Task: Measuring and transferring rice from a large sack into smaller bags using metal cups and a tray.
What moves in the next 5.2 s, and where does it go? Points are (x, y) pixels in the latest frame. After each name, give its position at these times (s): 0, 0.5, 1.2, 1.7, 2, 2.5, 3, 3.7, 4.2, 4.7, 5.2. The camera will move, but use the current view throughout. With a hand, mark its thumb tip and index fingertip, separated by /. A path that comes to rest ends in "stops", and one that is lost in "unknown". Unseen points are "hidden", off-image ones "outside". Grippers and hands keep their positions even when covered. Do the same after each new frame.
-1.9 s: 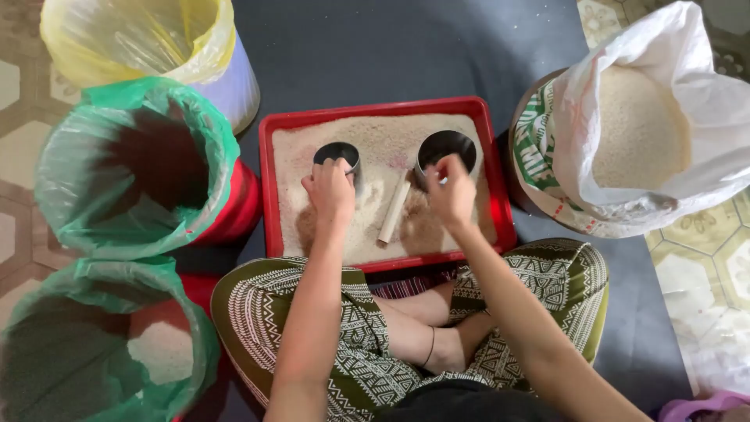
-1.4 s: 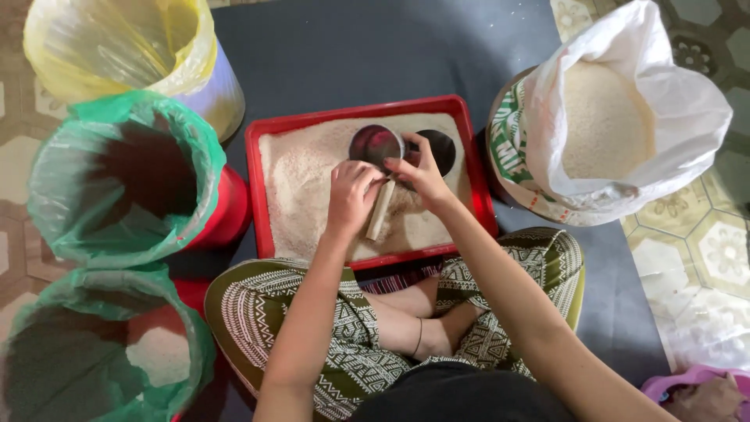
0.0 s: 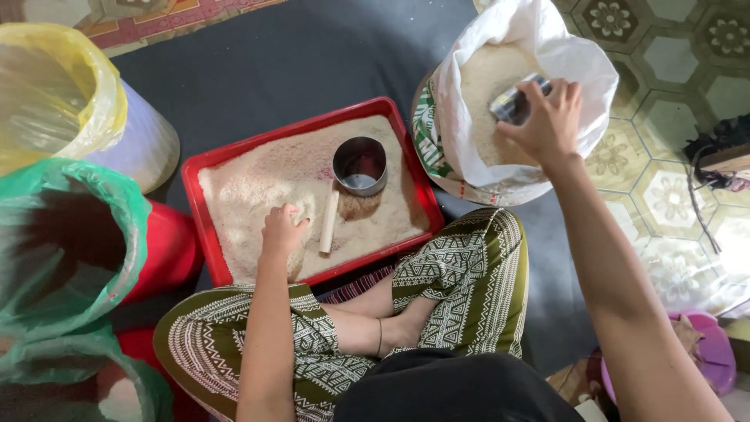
small shiny metal cup: (519, 100) (515, 104) (517, 116) (511, 103) (537, 84) (453, 83) (279, 163) (239, 167) (432, 85) (502, 62) (501, 116)
left hand: (306, 222)/(297, 213) (425, 147)/(407, 128) (478, 108)/(464, 94) (463, 93)/(450, 84) (448, 113)/(445, 89) (261, 203)/(255, 196) (247, 216)/(236, 210) (247, 221)/(235, 215) (256, 229)/(242, 224) (257, 234)/(245, 232) (260, 232)/(248, 227)
right hand: (499, 123)/(522, 83) (496, 124)/(518, 86) (491, 112)/(511, 100) (536, 89)/(532, 97) (576, 72)/(544, 71) (494, 82)/(471, 54) (282, 186)/(286, 138) (265, 198)/(228, 184) (438, 122)/(484, 59) (495, 85)/(493, 56) (500, 159)/(487, 110)

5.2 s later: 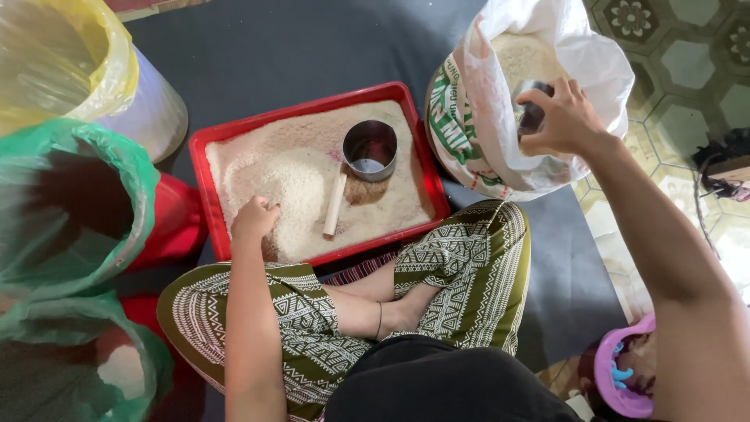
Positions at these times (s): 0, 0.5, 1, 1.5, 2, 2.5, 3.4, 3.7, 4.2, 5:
small shiny metal cup: (533, 105) (531, 118) (528, 106) (576, 52) (355, 107) (278, 141) (452, 31) (566, 52) (533, 88) (526, 116)
right hand: (528, 149)/(518, 99) (509, 129)/(524, 104) (553, 93)/(539, 103) (627, 50)/(580, 37) (382, 99)/(385, 79) (285, 167)/(275, 124) (437, 87)/(453, 27) (547, 80)/(572, 41) (515, 119)/(520, 76) (530, 102)/(529, 106)

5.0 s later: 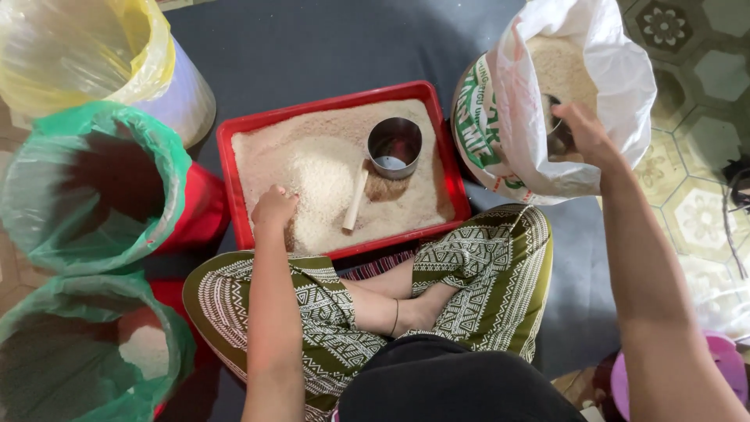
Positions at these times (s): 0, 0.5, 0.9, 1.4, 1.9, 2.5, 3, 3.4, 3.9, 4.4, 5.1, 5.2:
small shiny metal cup: (555, 124) (611, 69) (477, 114) (339, 161) (305, 170) (291, 160) (568, 56) (572, 90) (519, 87) (527, 130) (534, 143) (531, 128)
left hand: (295, 197)/(282, 193) (297, 194)/(286, 194) (307, 196)/(302, 195) (320, 187)/(315, 184) (324, 187)/(318, 183) (298, 188)/(313, 199) (308, 211)/(294, 196) (290, 205)/(279, 194) (289, 205)/(276, 193) (286, 204)/(276, 191) stops
right hand: (561, 110)/(558, 114) (652, 69)/(612, 62) unknown

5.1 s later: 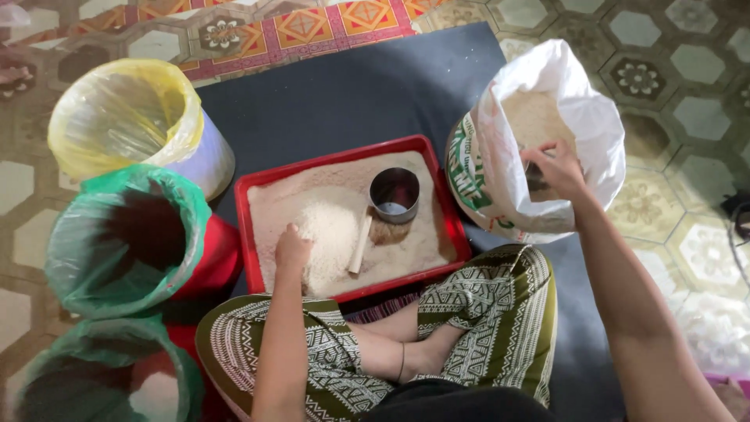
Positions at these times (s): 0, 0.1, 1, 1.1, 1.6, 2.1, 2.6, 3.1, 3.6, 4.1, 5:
small shiny metal cup: (539, 173) (535, 160) (557, 103) (537, 88) (353, 170) (316, 187) (308, 180) (312, 189) (303, 204) stops
pale leveling tube: (361, 244) (361, 244) (361, 244) (361, 244) (361, 244) (361, 244) (361, 244) (361, 244) (361, 244) (361, 249) (370, 225)
left hand: (308, 238)/(296, 229) (308, 238)/(296, 231) (308, 237)/(301, 232) (309, 236)/(302, 232) (317, 232)/(311, 229) (315, 229)/(312, 227) (310, 227)/(307, 223) (284, 207)/(304, 203) (275, 204)/(283, 208) stops
right hand: (519, 154)/(536, 151) (521, 137)/(536, 141) (603, 93)/(567, 84) (581, 78)/(543, 67) (360, 158)/(371, 153) (308, 205)/(324, 170) (306, 211)/(304, 171) (309, 222)/(285, 195) (347, 242)/(352, 220) (355, 248)/(375, 230) (366, 242)/(378, 231)

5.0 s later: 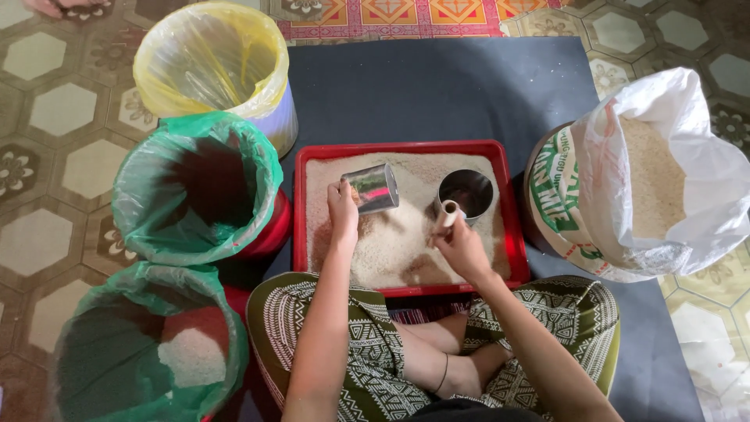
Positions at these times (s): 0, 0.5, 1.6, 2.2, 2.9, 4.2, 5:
large dark metal cup: (465, 196) (465, 196) (465, 196) (465, 196) (432, 197) (451, 177) (441, 172)
pale leveling tube: (443, 223) (511, 223) (491, 234) (464, 210) stops
left hand: (346, 180)/(352, 190) (345, 180)/(350, 188) (345, 179)/(351, 189) (355, 170)/(352, 177) (353, 171)/(345, 179) (362, 176)/(351, 186) (363, 171)/(354, 181)
right hand: (433, 239)/(446, 230) (494, 238)/(512, 230) (482, 228)/(494, 216) (485, 179)/(489, 181) (432, 209)/(455, 194) (436, 198)/(464, 160) (425, 193)/(454, 155)

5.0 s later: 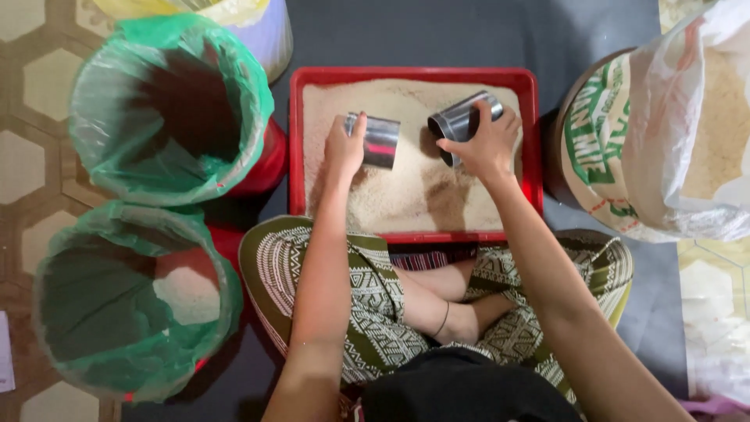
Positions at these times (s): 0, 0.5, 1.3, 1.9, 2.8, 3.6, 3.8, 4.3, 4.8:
small shiny metal cup: (373, 141) (379, 144) (348, 128) (380, 143) (384, 142) (380, 139) (377, 141) stops
large dark metal cup: (464, 125) (451, 140) (459, 157) (436, 170) (437, 95) (421, 100) (421, 101) (414, 104) (410, 107)
left hand: (370, 115)/(358, 126) (374, 120)/(357, 125) (345, 112)/(328, 112) (377, 116)/(366, 124) (397, 163)/(386, 127) (395, 168)/(369, 116) (393, 170)/(366, 118) (393, 165)/(365, 112) (393, 164)/(366, 110)
right hand: (438, 147)/(478, 105) (423, 145)/(466, 122) (466, 149)/(494, 145) (435, 164)/(464, 153) (417, 118)/(474, 71) (396, 143)/(437, 94) (395, 140)/(437, 93) (393, 148)/(431, 99) (394, 156)/(425, 104)

